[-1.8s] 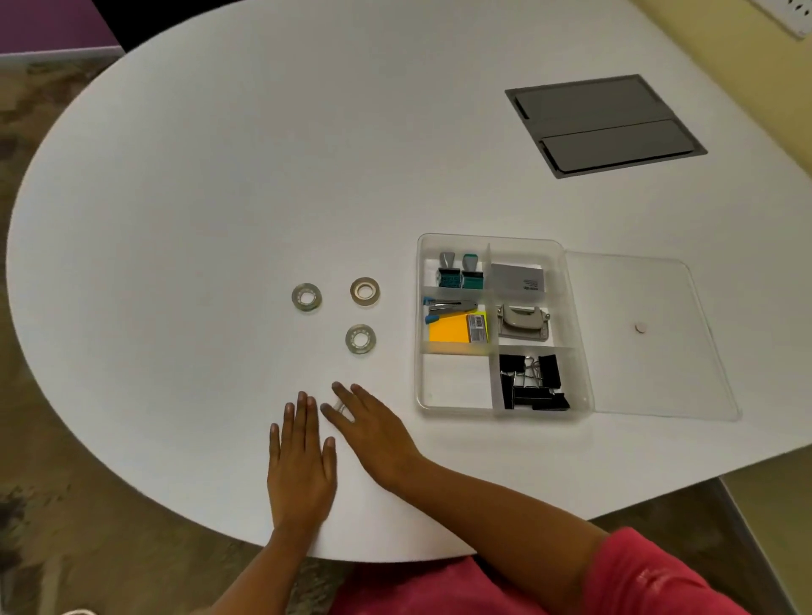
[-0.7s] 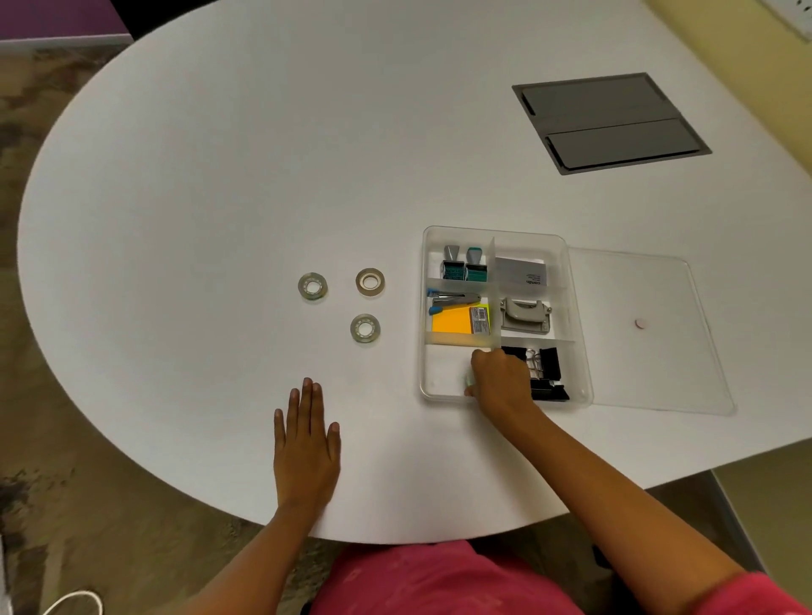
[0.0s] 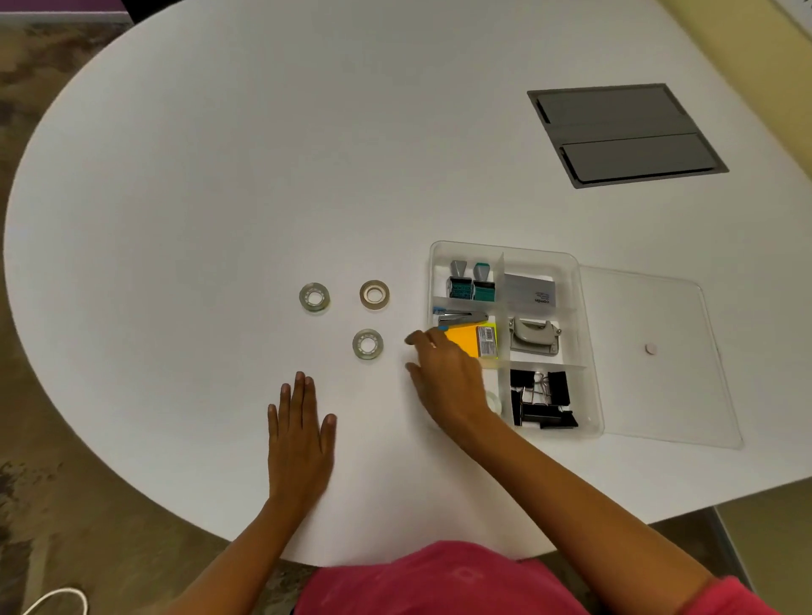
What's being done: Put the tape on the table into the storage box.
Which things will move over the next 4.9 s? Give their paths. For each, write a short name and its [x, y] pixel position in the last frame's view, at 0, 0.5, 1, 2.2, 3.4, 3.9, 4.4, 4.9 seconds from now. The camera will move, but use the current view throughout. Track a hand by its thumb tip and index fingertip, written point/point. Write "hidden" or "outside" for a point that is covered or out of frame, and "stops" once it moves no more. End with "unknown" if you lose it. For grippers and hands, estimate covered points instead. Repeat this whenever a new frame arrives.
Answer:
clear tape roll: [368, 344] [362, 342] [408, 329] [450, 380] stops
brownish tape roll: [374, 294] [374, 294] [374, 294] [373, 291] [472, 390] stops
clear tape roll: [315, 298] [315, 298] [315, 298] [315, 298] [315, 298] [315, 298] [307, 294] [364, 319]
left hand: [329, 416]/[304, 380] [321, 387]/[302, 354] stops
right hand: [410, 361]/[412, 335] [370, 355]/[352, 321] [397, 351]/[408, 313] [376, 311]/[370, 277] [460, 376]/[480, 356] [375, 308]/[384, 287] [318, 324]/[298, 288] [366, 345]/[361, 302]

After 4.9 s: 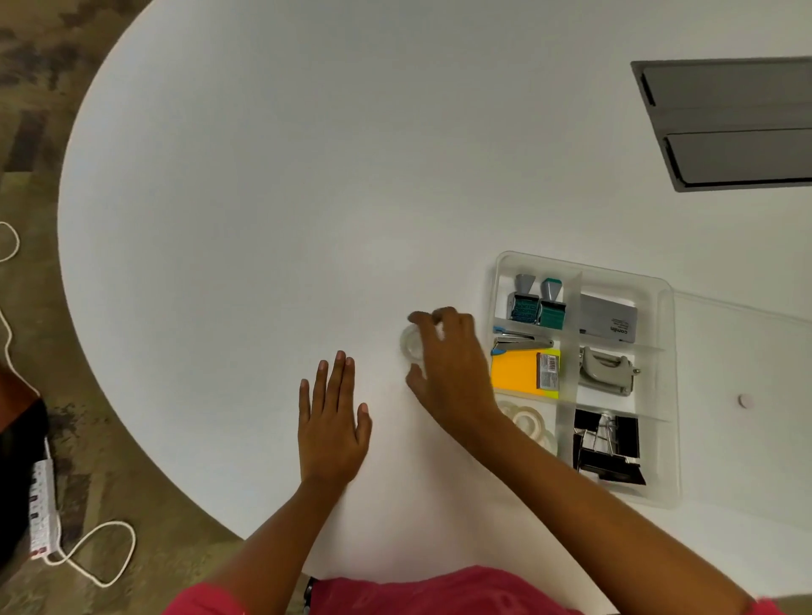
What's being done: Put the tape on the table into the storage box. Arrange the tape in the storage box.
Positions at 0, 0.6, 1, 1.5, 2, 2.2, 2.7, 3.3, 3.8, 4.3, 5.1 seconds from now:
brownish tape roll: [527, 422] [527, 422] [527, 422] [528, 427] [526, 425] [522, 424] [542, 444] [540, 446] [539, 446] [528, 442] [527, 439]
clear tape roll: [416, 342] [496, 439] [499, 444] [500, 442] [500, 440] stops
left hand: [358, 406]/[344, 363] [361, 404]/[348, 363] [447, 407]/[459, 390] [509, 447]/[514, 431] [504, 437]/[506, 411] [493, 441]/[491, 416] [485, 442]/[486, 417] [491, 418]/[495, 394] [485, 406]/[479, 400] stops
right hand: [416, 371]/[415, 322] [516, 452]/[496, 414] [570, 454]/[558, 427] [558, 460]/[552, 456] [551, 469]/[549, 442] [535, 469]/[539, 451] [563, 492]/[568, 482] [564, 492]/[562, 494] [568, 485]/[555, 471] [523, 443]/[538, 443] [523, 445]/[542, 448]

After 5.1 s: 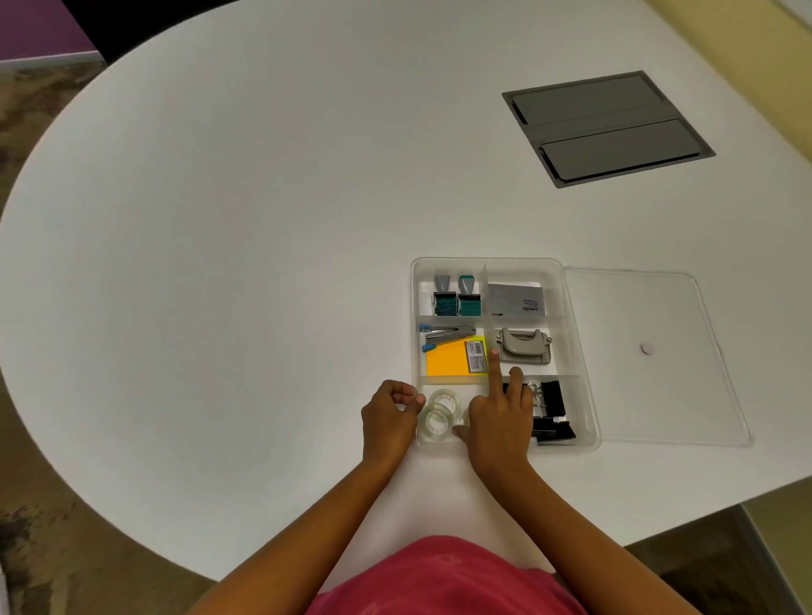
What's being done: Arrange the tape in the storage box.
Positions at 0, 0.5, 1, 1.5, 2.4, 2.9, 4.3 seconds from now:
clear tape roll: [436, 422] [433, 422] [440, 408] [444, 402] [440, 421] stops
right hand: [461, 424]/[478, 423] [457, 462]/[455, 445] [468, 435]/[457, 422] [440, 426]/[453, 408] [497, 441]/[486, 430] [488, 445]/[481, 430] [464, 456]/[457, 441]

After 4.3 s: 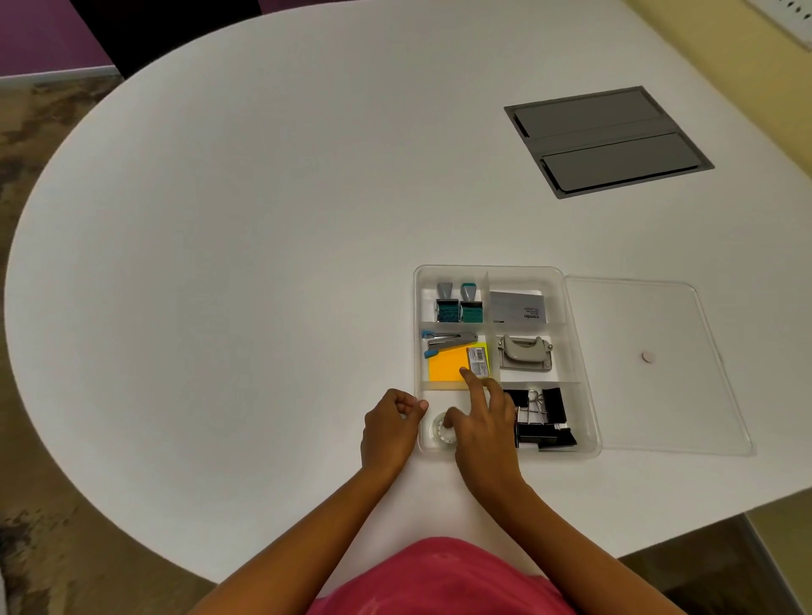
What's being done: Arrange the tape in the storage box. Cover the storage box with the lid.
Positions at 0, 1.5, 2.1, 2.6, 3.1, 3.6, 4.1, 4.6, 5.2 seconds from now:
clear plastic lid: [650, 359] [650, 359] [657, 364] [675, 367] [681, 335] [564, 318] [517, 368] [507, 364] [504, 358]
left hand: [424, 399]/[412, 400] [424, 400]/[416, 406] [423, 401]/[416, 406] [422, 400]/[414, 407] [418, 401]/[405, 400] [431, 399]/[431, 395] [428, 412]/[424, 412] [425, 413]/[405, 410] [431, 441]/[419, 441]
right hand: [465, 461]/[458, 446] [508, 426]/[496, 400] [610, 444]/[604, 444] [629, 435]/[625, 437] [673, 427]/[670, 437] [666, 413]/[722, 475] [601, 435]/[611, 452] [603, 436]/[601, 446] [589, 441]/[588, 451]

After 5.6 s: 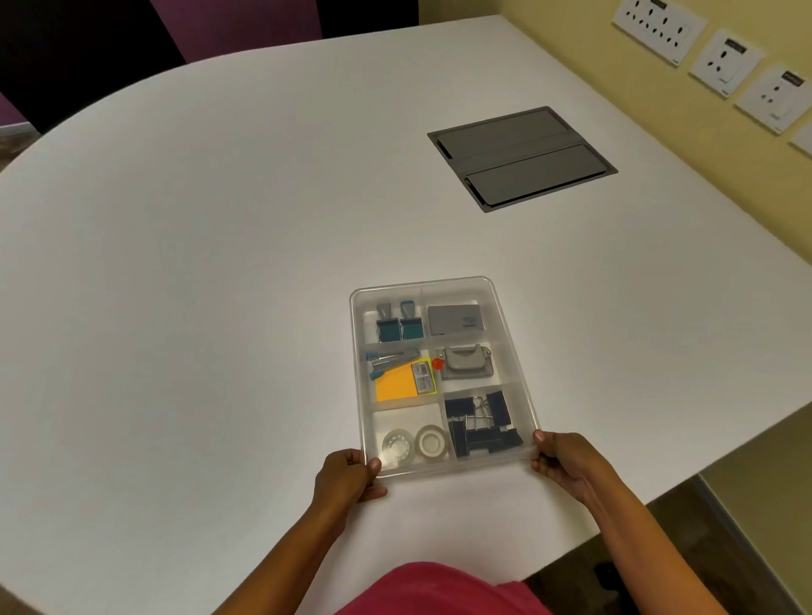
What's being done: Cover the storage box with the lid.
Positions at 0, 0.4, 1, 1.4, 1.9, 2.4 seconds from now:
left hand: [375, 465]/[369, 470] [370, 420]/[367, 428] [356, 302]/[353, 304] [361, 291]/[352, 303] [359, 292]/[346, 299] [395, 347]/[359, 317]
right hand: [533, 441]/[530, 445] [521, 408]/[524, 414] [478, 280]/[494, 295] [486, 289]/[491, 287] [481, 277]/[485, 287] [476, 326]/[498, 298]

